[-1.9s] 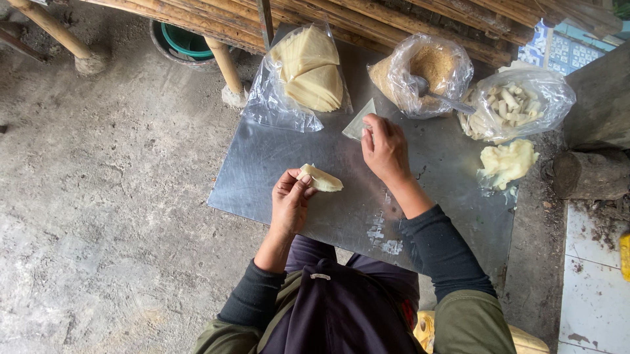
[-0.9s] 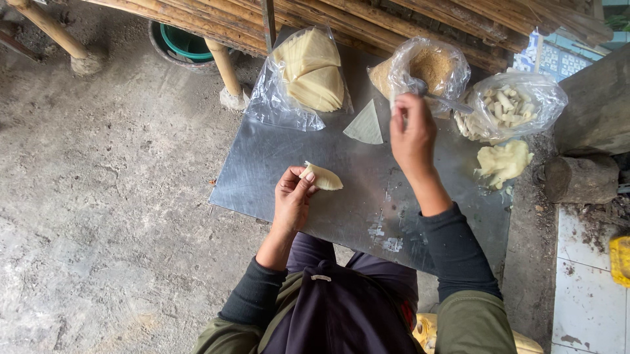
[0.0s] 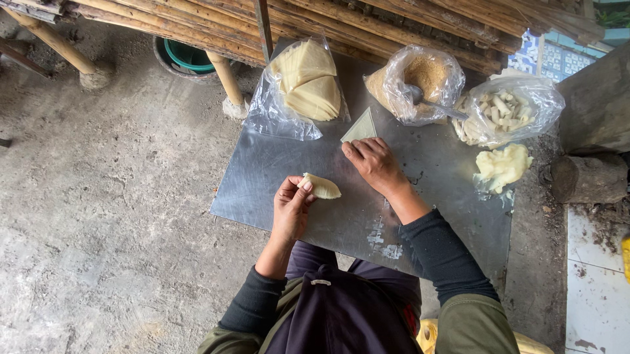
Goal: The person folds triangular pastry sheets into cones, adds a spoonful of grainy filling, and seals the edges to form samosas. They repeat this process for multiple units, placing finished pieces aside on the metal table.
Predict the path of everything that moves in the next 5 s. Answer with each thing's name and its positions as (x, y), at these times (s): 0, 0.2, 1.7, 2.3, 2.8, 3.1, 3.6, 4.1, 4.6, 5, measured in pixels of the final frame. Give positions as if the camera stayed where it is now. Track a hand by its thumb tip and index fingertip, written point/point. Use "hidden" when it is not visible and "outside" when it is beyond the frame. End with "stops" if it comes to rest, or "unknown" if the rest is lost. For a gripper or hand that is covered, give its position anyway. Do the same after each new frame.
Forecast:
thin triangular pastry sheet: hidden hidden hidden hidden hidden hidden (315, 173) (367, 130) (358, 135) (357, 134)
right hand: (353, 151)/(344, 141) (352, 152)/(344, 142) (322, 187)/(323, 169) (326, 183)/(324, 169) (327, 181)/(328, 167) (331, 176)/(333, 163) (325, 186)/(328, 167) (381, 130)/(392, 116) (358, 149)/(349, 133) (353, 155)/(344, 140)

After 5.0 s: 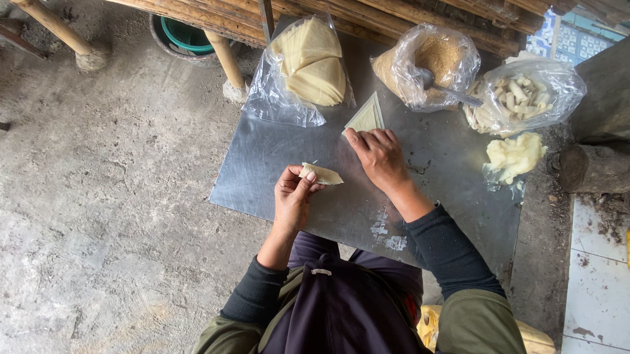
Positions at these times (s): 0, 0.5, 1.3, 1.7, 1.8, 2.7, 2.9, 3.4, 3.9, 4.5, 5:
thin triangular pastry sheet: hidden hidden hidden hidden hidden (330, 167) (346, 148) (366, 127) (360, 128) (360, 131) (359, 136)
right hand: (357, 143)/(348, 127) (352, 143)/(353, 129) (326, 179)/(328, 158) (329, 172)/(331, 155) (325, 177)/(330, 158) (334, 165)/(338, 149) (358, 142)/(366, 127) (362, 133)/(359, 122) (346, 153)/(337, 143) (345, 155)/(340, 145) (326, 181)/(327, 168)

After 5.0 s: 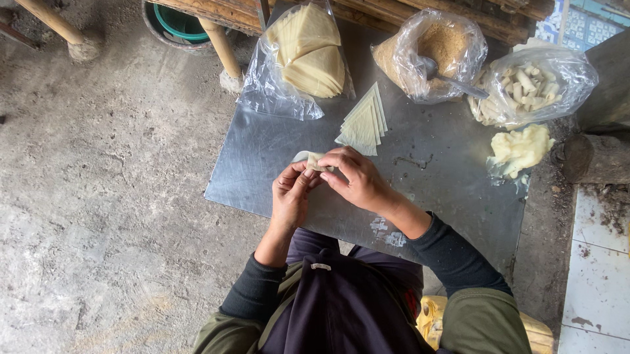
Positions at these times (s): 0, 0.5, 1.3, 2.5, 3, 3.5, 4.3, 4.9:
small bunch of triangular pastry sheets: (313, 161) (329, 162) (356, 129) (357, 133) (351, 135) stops
clear plastic bag of pastry sheets: (300, 60) (300, 60) (300, 60) (300, 60) (300, 60) (290, 66) stops
left hand: (308, 171)/(314, 164) (309, 170)/(310, 163) (305, 170)/(307, 165) (304, 164)/(308, 159) (272, 103)/(268, 100) (206, 93)/(204, 92) (235, 118)/(229, 113) (282, 73)/(283, 51)
right hand: (325, 175)/(326, 162) (337, 157)/(340, 144) (348, 145)/(344, 130) (341, 156)/(337, 137) (347, 142)/(343, 129) (340, 144)/(338, 133) (323, 161)/(322, 153) (323, 164)/(318, 157)

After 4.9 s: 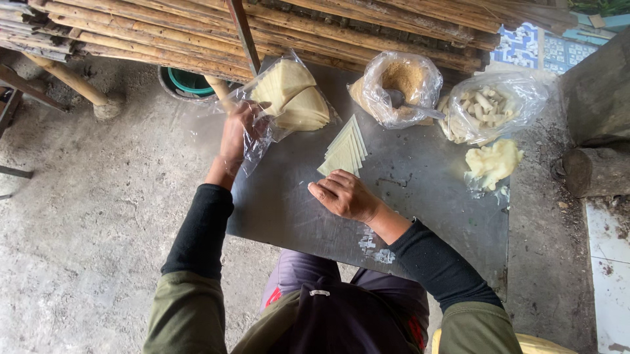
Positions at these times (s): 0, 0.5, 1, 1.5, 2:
clear plastic bag of pastry sheets: (280, 103) (283, 107) (282, 106) (266, 114) (264, 112)
left hand: (273, 114)/(273, 95) (307, 115)/(311, 93) (309, 105)/(308, 91) (273, 114)/(297, 94) (252, 124)/(254, 111)

